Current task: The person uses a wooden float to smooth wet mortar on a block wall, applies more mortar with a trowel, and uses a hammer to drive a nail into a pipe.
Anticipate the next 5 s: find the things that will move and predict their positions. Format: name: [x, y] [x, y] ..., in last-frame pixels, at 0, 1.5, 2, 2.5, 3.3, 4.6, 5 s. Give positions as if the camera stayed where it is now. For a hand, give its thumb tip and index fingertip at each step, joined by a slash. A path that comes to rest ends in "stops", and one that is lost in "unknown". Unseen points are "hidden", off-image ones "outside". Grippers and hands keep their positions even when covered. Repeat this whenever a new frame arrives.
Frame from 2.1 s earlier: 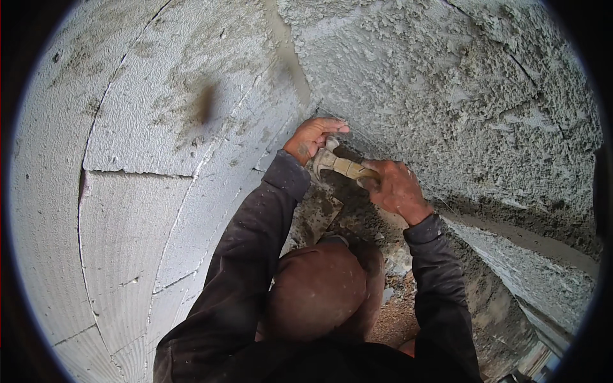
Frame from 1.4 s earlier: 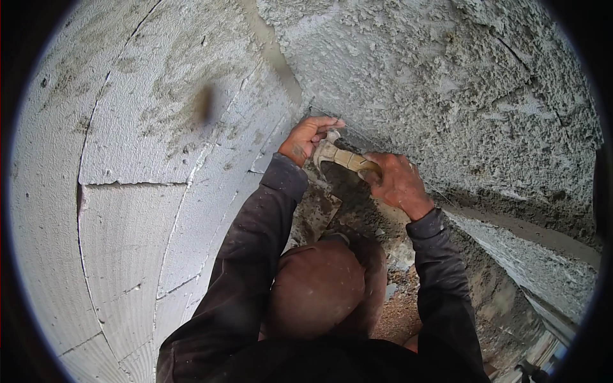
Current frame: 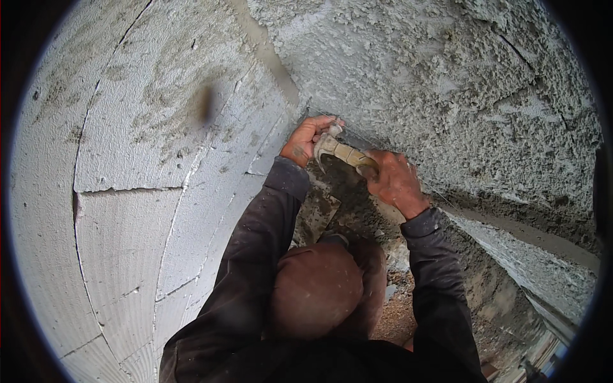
claw hammer with tan handle: [351, 155] [352, 179] [347, 166] [347, 160] [347, 158] [345, 163] [349, 153]
left hand: [331, 119]/[336, 121] [334, 125]/[339, 126] [334, 121]/[339, 123] [336, 121]/[341, 123] [317, 128]/[329, 130] [334, 182]/[340, 180] [335, 184]/[342, 182]
right hand: [367, 170]/[371, 153] [370, 196]/[372, 179] [371, 179]/[370, 161] [370, 180]/[369, 162] [368, 175]/[369, 159] [372, 172]/[371, 153] [372, 169]/[373, 154]

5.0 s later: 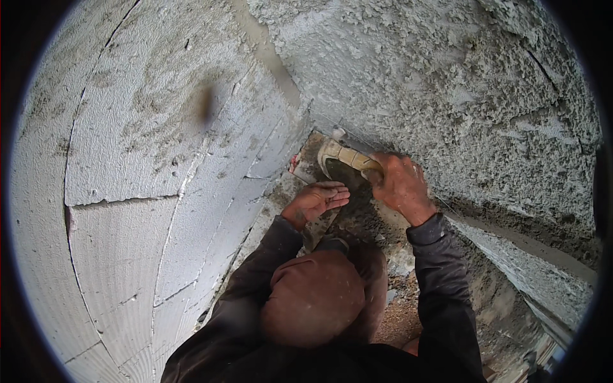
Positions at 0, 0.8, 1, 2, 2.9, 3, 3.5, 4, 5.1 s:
claw hammer with tan handle: [351, 158] [349, 169] [360, 175] [362, 187] [357, 185] [356, 184] [347, 182] [346, 167] [344, 159]
left hand: [336, 188]/[342, 186] [324, 175]/[327, 174] [321, 160]/[326, 155] [333, 128]/[335, 127] [333, 126]/[335, 127] [333, 127]/[335, 127] [335, 128]/[336, 127] [338, 124]/[336, 126] [317, 131]/[323, 137]
right hand: [374, 175]/[376, 160] [373, 183]/[375, 168] [382, 192]/[383, 174] [384, 205]/[386, 186] [381, 202]/[382, 184] [379, 201]/[380, 182] [374, 196]/[375, 176] [368, 184]/[368, 163] [363, 179]/[365, 160]

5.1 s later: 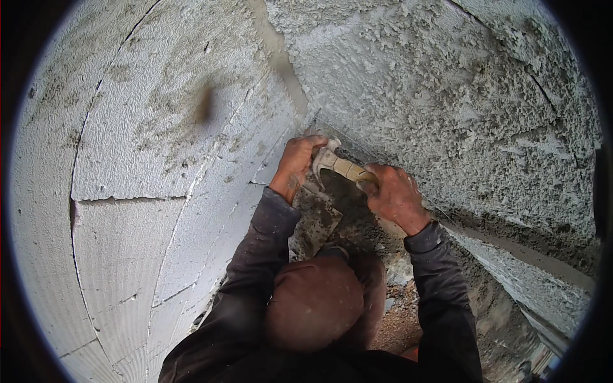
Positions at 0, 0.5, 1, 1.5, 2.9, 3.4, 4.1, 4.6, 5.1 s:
claw hammer with tan handle: [347, 169] [330, 180] [339, 173] [348, 167] [341, 172] [341, 175] [354, 316] outside hidden
left hand: [320, 140]/[326, 146] [289, 198]/[292, 204] [307, 246]/[310, 242] [312, 252]/[321, 247] [315, 249]/[321, 246] [311, 242]/[317, 242] [270, 267]/[272, 268] outside unknown
right hand: [365, 189]/[367, 170] [353, 195]/[355, 177] [356, 190]/[361, 175] [363, 185]/[366, 168] [359, 190]/[363, 172] [362, 197]/[362, 180] [337, 336]/[342, 326] outside unknown

